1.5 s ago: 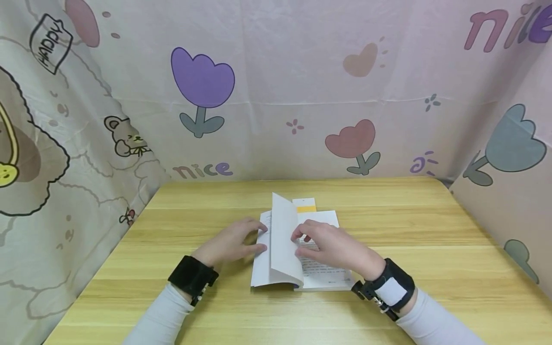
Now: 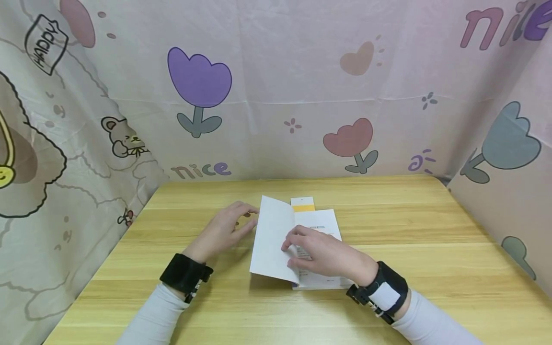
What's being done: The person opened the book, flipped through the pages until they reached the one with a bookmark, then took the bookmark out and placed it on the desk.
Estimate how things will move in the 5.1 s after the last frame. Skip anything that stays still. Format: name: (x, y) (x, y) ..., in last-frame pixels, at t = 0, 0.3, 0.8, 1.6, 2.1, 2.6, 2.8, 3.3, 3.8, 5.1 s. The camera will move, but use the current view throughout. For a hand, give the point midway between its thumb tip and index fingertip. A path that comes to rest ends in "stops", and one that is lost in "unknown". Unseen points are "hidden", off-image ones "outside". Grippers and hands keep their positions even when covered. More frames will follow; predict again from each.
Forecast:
left hand: (252, 219) (258, 223) (267, 240) (267, 248) stops
right hand: (281, 261) (279, 263) (279, 265) (280, 267) (294, 260) (307, 251) (312, 248) (332, 246) (336, 247) (330, 237)

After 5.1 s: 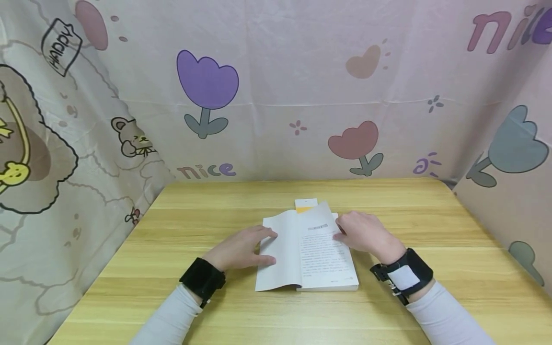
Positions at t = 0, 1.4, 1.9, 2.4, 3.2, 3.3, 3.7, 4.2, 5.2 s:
right hand: (334, 239) (335, 236) (325, 222) (311, 231) (299, 245) (298, 246) (294, 249) (290, 252) (288, 258)

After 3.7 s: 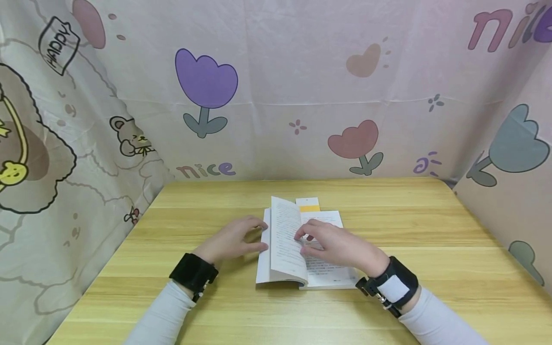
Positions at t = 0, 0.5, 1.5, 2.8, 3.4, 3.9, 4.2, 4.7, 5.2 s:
left hand: (262, 240) (257, 227) (271, 242) (273, 251) stops
right hand: (294, 249) (290, 252) (287, 258) (319, 242) (341, 243) (341, 248) (341, 246) (341, 239) (341, 232)

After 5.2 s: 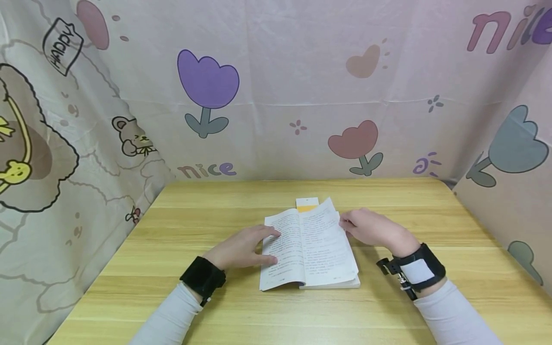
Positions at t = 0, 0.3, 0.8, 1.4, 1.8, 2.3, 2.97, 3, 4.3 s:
right hand: (341, 232) (335, 228) (322, 233) (308, 240) (303, 244) (295, 246) (287, 256) (286, 256) (284, 265)

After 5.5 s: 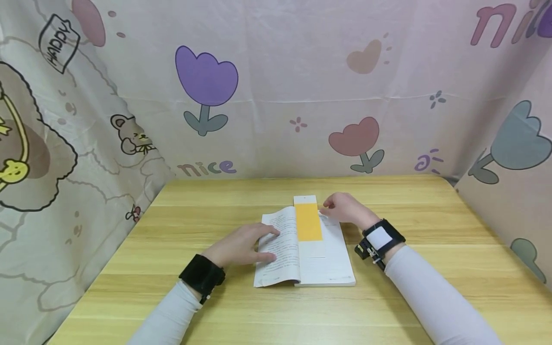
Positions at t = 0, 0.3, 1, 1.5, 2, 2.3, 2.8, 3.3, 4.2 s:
yellow and white bookmark: (308, 224) (306, 225) (305, 221) (303, 220) (304, 217) (303, 217) (311, 212) (327, 209) (338, 205)
right hand: (317, 211) (311, 214) (309, 209) (308, 208) (307, 208) (308, 207) (317, 202) (331, 200) (343, 196)

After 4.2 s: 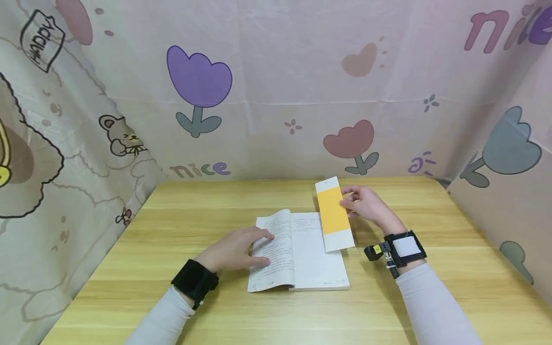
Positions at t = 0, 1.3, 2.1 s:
yellow and white bookmark: (334, 213) (368, 220) (370, 222)
right hand: (337, 199) (372, 210) (369, 213)

